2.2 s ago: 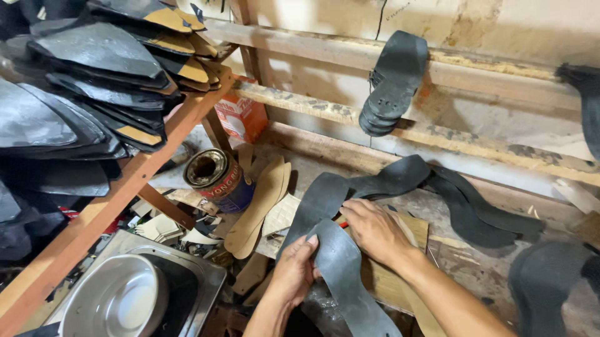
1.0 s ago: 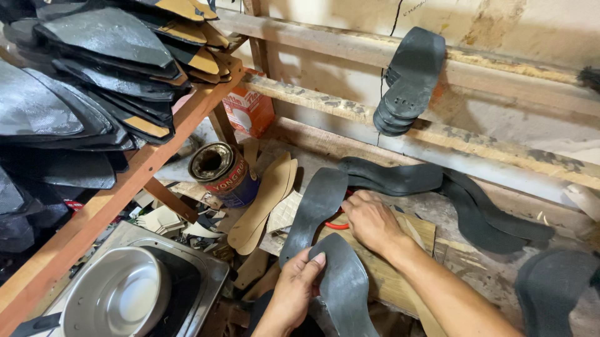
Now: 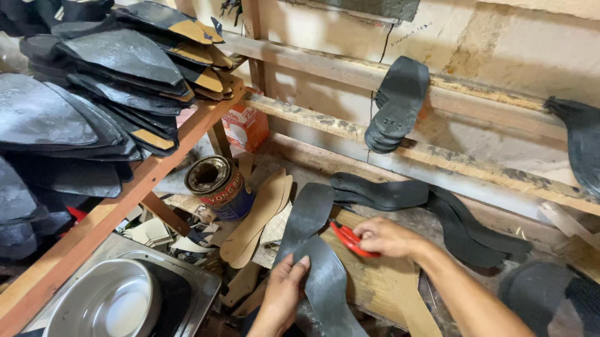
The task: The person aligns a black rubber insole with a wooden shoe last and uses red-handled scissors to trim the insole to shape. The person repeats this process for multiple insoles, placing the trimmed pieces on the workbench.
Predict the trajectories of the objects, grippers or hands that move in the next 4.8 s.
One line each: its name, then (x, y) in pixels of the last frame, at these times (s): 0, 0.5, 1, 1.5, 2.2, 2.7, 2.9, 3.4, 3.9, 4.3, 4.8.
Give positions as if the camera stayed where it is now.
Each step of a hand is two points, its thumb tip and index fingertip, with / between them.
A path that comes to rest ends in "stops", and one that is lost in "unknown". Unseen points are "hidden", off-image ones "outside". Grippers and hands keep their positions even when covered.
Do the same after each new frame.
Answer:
black rubber insole: (327, 290) (331, 304) (335, 314) (338, 324) (336, 327) (340, 332) (337, 333) (331, 335) outside outside outside
red-handled scissors: (352, 240) (398, 299) outside outside outside outside outside outside outside stops
left hand: (307, 259)/(315, 255) (312, 265)/(320, 258) (316, 271)/(323, 266) (318, 280)/(321, 275) (315, 281)/(319, 280) (322, 288)/(325, 284) (321, 289)/(325, 287) (316, 291)/(322, 283) (319, 297)/(325, 291) (317, 298)/(323, 294) (313, 300)/(320, 295)
right hand: (364, 248)/(354, 240) (393, 335)/(381, 315) outside outside outside outside outside outside outside outside outside

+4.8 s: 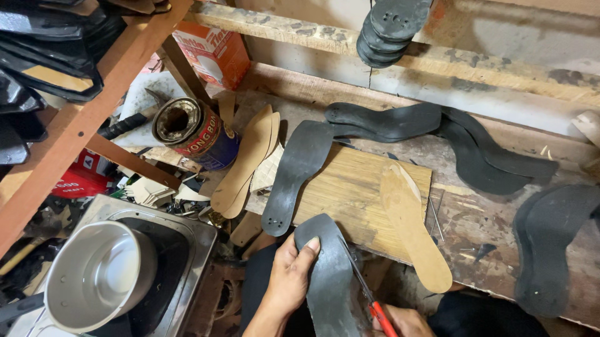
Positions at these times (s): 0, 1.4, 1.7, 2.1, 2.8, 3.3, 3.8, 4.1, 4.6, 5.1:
black rubber insole: (330, 281) (330, 284) (332, 286) (334, 288) (335, 271) (341, 243) (342, 242) (338, 244) (342, 250) (337, 244)
red-handled scissors: (370, 298) (370, 301) (368, 298) (368, 296) (372, 272) (382, 237) stops
left hand: (315, 241)/(322, 235) (315, 244)/(323, 239) (319, 248)/(327, 240) (321, 251)/(331, 243) (328, 224)/(336, 217) (339, 193)/(347, 185) (341, 198)/(350, 192) (340, 201)/(348, 196) (344, 208)/(355, 200) (343, 209)/(355, 200)
right hand: (374, 327)/(371, 315) (370, 333)/(381, 331) (365, 328)/(373, 323) (363, 325)/(374, 325) (365, 297)/(372, 297) (374, 261)/(383, 266) (373, 260)/(384, 265) (374, 264)/(390, 269) stops

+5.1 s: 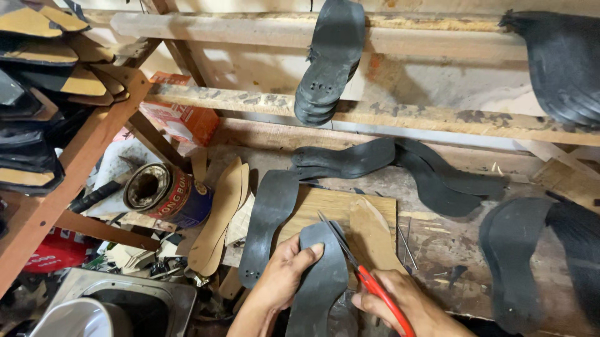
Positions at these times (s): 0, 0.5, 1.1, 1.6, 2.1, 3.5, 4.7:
black rubber insole: (319, 286) (318, 282) (324, 293) (325, 293) (323, 296) (299, 282) (297, 191)
red-handled scissors: (362, 272) (373, 285) (368, 278) (371, 280) (381, 285) (392, 252) (382, 241)
left hand: (320, 248)/(331, 237) (321, 247)/(331, 240) (330, 258)/(342, 251) (333, 262)/(344, 254) (332, 269)/(342, 266) (340, 309)/(344, 276) (328, 200)/(327, 199)
right hand: (357, 301)/(375, 306) (377, 314)/(377, 313) (365, 305)/(371, 305) (366, 308)/(375, 309) (384, 317)/(393, 312) (370, 271)/(371, 271) (371, 263)/(372, 266)

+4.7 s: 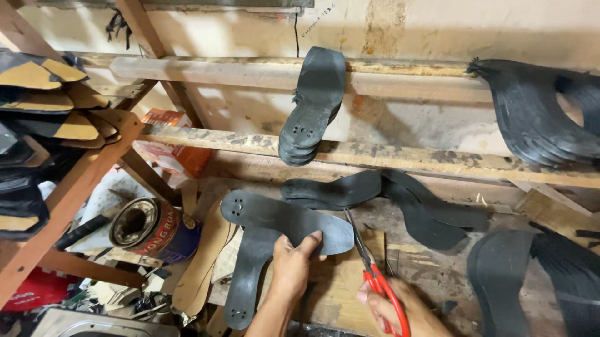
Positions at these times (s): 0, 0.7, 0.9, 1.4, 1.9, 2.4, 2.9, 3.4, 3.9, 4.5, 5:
black rubber insole: (287, 223) (283, 221) (278, 224) (274, 247) (271, 254) (270, 258) (272, 266) (270, 273) (277, 281) stops
red-handled scissors: (373, 273) (380, 288) (381, 296) (378, 322) (376, 330) outside outside outside outside outside outside
left hand: (317, 232)/(316, 231) (320, 234)/(316, 229) (318, 239)/(308, 231) (316, 263)/(311, 256) (313, 272)/(304, 262) (311, 277)/(301, 268) (311, 288)/(303, 280) (310, 295)/(307, 291) (316, 305)/(313, 295) (319, 308)/(318, 303) (320, 314)/(320, 299)
right hand: (363, 297)/(364, 300) (370, 311)/(372, 318) (369, 319)/(374, 327) outside outside outside outside outside outside outside outside

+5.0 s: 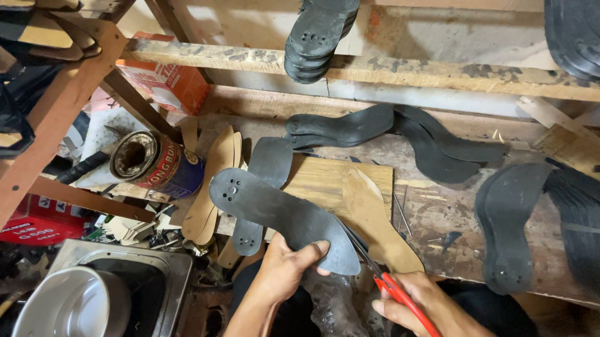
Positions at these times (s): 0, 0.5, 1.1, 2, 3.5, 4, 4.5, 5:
black rubber insole: (286, 216) (295, 219) (299, 211) (306, 207) (312, 203) (313, 202) (353, 244) (349, 239)
red-handled scissors: (382, 281) (383, 278) (391, 275) (388, 262) (388, 251) (393, 239) (389, 228) (384, 233)
left hand: (325, 244)/(325, 232) (332, 251)/(335, 240) (331, 247)/(333, 232) (332, 241)/(336, 223) (339, 242)/(344, 223) (341, 239)/(342, 217) (340, 208)/(344, 173) (338, 234)/(343, 219)
right hand: (378, 306)/(395, 308) (379, 303)/(394, 306) (389, 302)/(406, 300) (386, 286)/(399, 284) (382, 277)/(396, 274) (384, 263)/(404, 267) (375, 253)/(379, 259) (369, 256)/(374, 253)

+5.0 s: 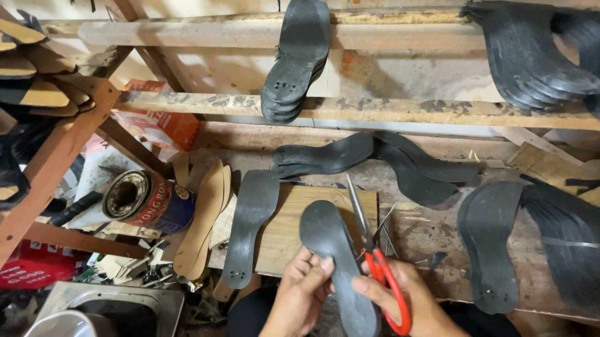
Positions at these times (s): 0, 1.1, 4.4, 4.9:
black rubber insole: (339, 265) (318, 245) (309, 227) (311, 224)
red-handled scissors: (374, 256) (392, 257) (391, 211) (389, 212)
left hand: (328, 260)/(332, 245) (316, 242)/(315, 235) unknown
right hand: (360, 281)/(366, 277) (386, 272)/(402, 267) (382, 222)/(387, 210) (389, 218)/(391, 208)

